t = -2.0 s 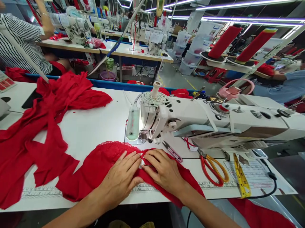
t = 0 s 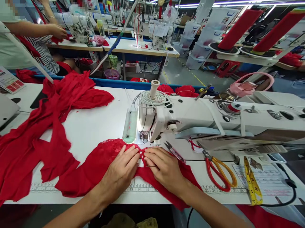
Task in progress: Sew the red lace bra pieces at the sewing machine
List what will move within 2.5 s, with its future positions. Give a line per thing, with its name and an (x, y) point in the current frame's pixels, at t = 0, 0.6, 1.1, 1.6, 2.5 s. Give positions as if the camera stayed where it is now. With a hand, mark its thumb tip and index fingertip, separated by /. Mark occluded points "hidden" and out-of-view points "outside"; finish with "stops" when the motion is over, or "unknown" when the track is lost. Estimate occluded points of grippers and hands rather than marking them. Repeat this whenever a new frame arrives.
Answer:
left hand: (134, 163)/(141, 155) (135, 166)/(135, 148) (136, 166)/(135, 148) (134, 167)/(140, 152) (135, 167)/(135, 147)
right hand: (148, 160)/(142, 155) (143, 172)/(145, 150) stops

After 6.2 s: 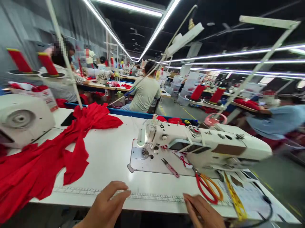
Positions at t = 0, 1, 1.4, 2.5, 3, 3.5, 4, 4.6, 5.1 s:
red crossed strap on white paper: hidden (155, 169) (142, 161) stops
pink thread snips: (170, 167) (170, 167) (170, 167) hidden (170, 160) (166, 167) (153, 167) stops
awl with maroon handle: (196, 212) (168, 186) (153, 153) hidden hidden hidden (156, 148) stops
left hand: (119, 196)/(131, 192) (150, 167)/(151, 176) (147, 156)/(144, 165) (147, 160)/(143, 164) (145, 158)/(143, 163) (144, 155)/(144, 159) (144, 156)/(142, 160) (143, 161)/(144, 158) (146, 157)/(141, 163)
right hand: (186, 202)/(183, 193) (164, 185)/(156, 177) (150, 160)/(145, 158) (166, 159)/(161, 153) (171, 163)/(170, 160) (169, 164)/(164, 163) (144, 162)/(147, 166) (147, 162)/(149, 166) (144, 163)/(146, 167)

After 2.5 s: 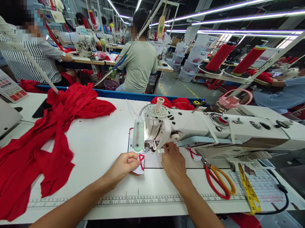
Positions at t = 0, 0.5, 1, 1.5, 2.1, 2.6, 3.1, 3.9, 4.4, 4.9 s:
pink thread snips: hidden (173, 152) (169, 163) (153, 164) (153, 163) (152, 165) (152, 165) (154, 162) (154, 166) (150, 167)
left hand: (146, 162)/(141, 164) (143, 158)/(140, 162) (141, 155)/(141, 156) (140, 156)/(139, 160) (139, 163)/(141, 156) (144, 159)/(137, 165) (142, 155)/(136, 164) (143, 165)/(138, 164) (144, 163)/(138, 164) (143, 166)/(138, 169)
right hand: (169, 151)/(162, 144) (176, 157)/(173, 152) (173, 162)/(167, 160) (142, 163)/(145, 166) (145, 161)/(149, 166) (142, 164)/(145, 168) (141, 167)/(143, 167) (145, 162)/(147, 166) (144, 164)/(146, 168) (141, 167)/(144, 167)

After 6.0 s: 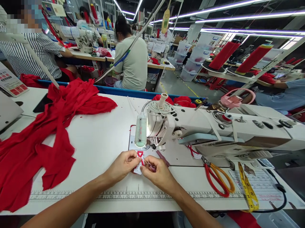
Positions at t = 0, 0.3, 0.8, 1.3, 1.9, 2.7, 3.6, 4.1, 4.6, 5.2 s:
red crossed strap on white paper: (140, 159) (139, 158) (138, 156) (135, 154) (136, 154) (136, 154) (138, 157) (138, 160) (138, 162) (138, 159)
pink thread snips: (150, 166) (151, 165) (156, 159) (145, 161) (148, 162) (148, 162) (153, 164) (149, 167) (149, 168) (157, 163)
left hand: (145, 159)/(136, 164) (145, 157)/(136, 163) (145, 156)/(142, 157) (141, 151)/(140, 154) (142, 152)/(139, 156) (143, 153)/(140, 157) (144, 154)/(140, 159) (148, 168)/(143, 165) (145, 171)/(143, 171) (145, 157)/(141, 160)
right hand: (141, 166)/(147, 170) (142, 165)/(148, 168) (149, 158)/(148, 156) (145, 161)/(147, 168) (146, 160)/(147, 168) (145, 161)/(147, 169) (145, 161)/(147, 160) (148, 163)/(146, 166) (149, 165)/(145, 165) (148, 160)/(145, 162)

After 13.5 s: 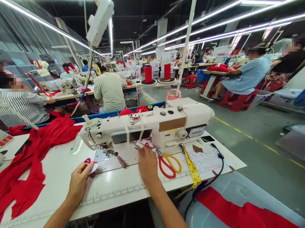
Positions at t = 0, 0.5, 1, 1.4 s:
red crossed strap on white paper: (91, 165) (95, 174) (95, 179) (91, 191)
pink thread snips: (138, 146) (134, 154) stops
scissors with red and yellow handles: (167, 163) (168, 166) (158, 178) (105, 185)
left hand: (95, 163)/(92, 168) (97, 170)/(95, 179) (97, 176)/(97, 184) (94, 184)/(93, 193)
right hand: (146, 158)/(141, 152) (175, 167)/(170, 161) (147, 179)/(151, 181) (89, 191)/(101, 192)

